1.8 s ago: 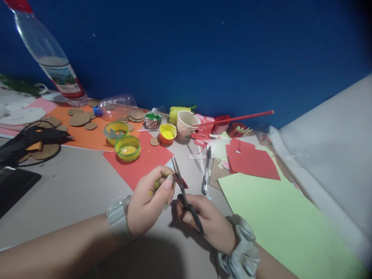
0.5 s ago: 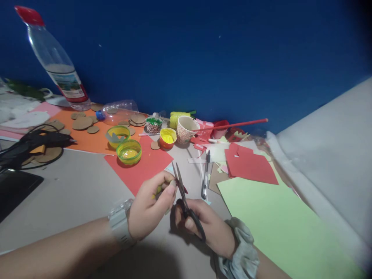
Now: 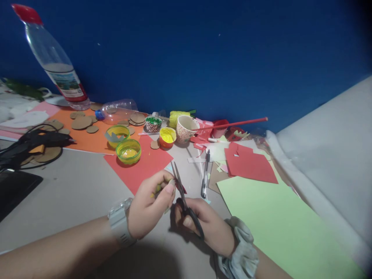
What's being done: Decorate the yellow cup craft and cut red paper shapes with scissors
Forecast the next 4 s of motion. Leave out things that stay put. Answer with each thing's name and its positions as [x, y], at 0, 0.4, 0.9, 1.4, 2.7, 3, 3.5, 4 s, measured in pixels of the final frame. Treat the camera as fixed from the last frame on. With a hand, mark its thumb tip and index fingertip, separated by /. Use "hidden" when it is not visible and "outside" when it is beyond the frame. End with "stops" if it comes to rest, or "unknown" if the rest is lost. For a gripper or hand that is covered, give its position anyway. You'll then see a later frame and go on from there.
black-handled scissors: [184, 199] [183, 199] [183, 199] [183, 198] [216, 183] [216, 181] [185, 164] [168, 153]
small red paper piece with black drawing: [184, 189] [183, 189] [183, 188] hidden [158, 178] [158, 178] [158, 178] [162, 170]
tiny red and black oval paper cutout: hidden hidden hidden [175, 179] [187, 190] [188, 189] hidden hidden
left hand: [173, 181]/[171, 194] [173, 180]/[171, 193] [170, 177]/[171, 190] [170, 176]/[170, 189] [182, 186]/[181, 196] [197, 226]/[190, 227] [202, 272]/[198, 268] outside/[202, 261]
right hand: [184, 219]/[181, 226] [182, 219]/[181, 225] [182, 218]/[182, 225] [181, 218]/[180, 225] [190, 185]/[193, 197] [190, 184]/[193, 194] [164, 171]/[172, 176] [162, 159]/[162, 159]

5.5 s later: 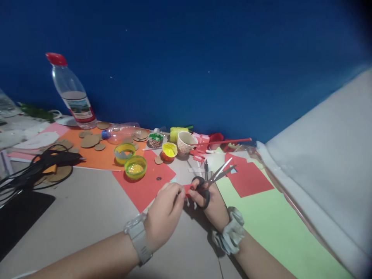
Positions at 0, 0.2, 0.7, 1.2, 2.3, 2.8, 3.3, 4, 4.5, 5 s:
black-handled scissors: [209, 182] [209, 182] [186, 192] [188, 193] [175, 205] [179, 203] [205, 192] [208, 188] [195, 187] [188, 200]
small red paper piece with black drawing: [187, 190] [181, 179] [177, 175] [180, 181] [170, 217] [171, 212] [183, 193] [185, 190] [182, 188] [179, 187]
left hand: [183, 191]/[185, 202] [178, 184]/[179, 193] [174, 182]/[176, 190] [178, 188]/[178, 198] [164, 174]/[167, 183] [160, 170]/[164, 179] [188, 191]/[182, 200] [185, 186]/[185, 192] [180, 183]/[180, 193] [177, 182]/[178, 192]
right hand: [185, 188]/[192, 191] [198, 189]/[192, 192] [189, 206]/[178, 211] [187, 208]/[182, 214] [170, 224]/[177, 210] [175, 213]/[184, 212] [183, 196]/[187, 200] [187, 189]/[190, 195] [192, 196]/[183, 206] [188, 213]/[181, 219]

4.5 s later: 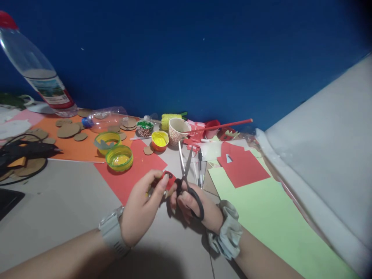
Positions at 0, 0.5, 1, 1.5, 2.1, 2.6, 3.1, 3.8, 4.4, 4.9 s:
black-handled scissors: [184, 179] [175, 194] [174, 193] [174, 194] [175, 195] [174, 193] [173, 193] [174, 192] [228, 172] hidden
small red paper piece with black drawing: [170, 180] [166, 179] [165, 182] [165, 182] [164, 182] [162, 182] [162, 182] [162, 183] [163, 179] [164, 179]
left hand: [167, 175]/[168, 185] [163, 174]/[164, 185] [164, 176]/[165, 189] [165, 178]/[167, 191] [163, 178]/[164, 191] [160, 175]/[162, 189] [160, 175]/[162, 189] [159, 177]/[160, 191] [158, 173]/[162, 186] [159, 172]/[163, 187]
right hand: [179, 189]/[171, 199] [172, 209]/[168, 213] [173, 211]/[172, 214] [178, 215]/[170, 217] [177, 214]/[172, 218] [173, 214]/[175, 218] [173, 214]/[178, 216] [173, 215]/[178, 216] [237, 191]/[192, 192] unknown

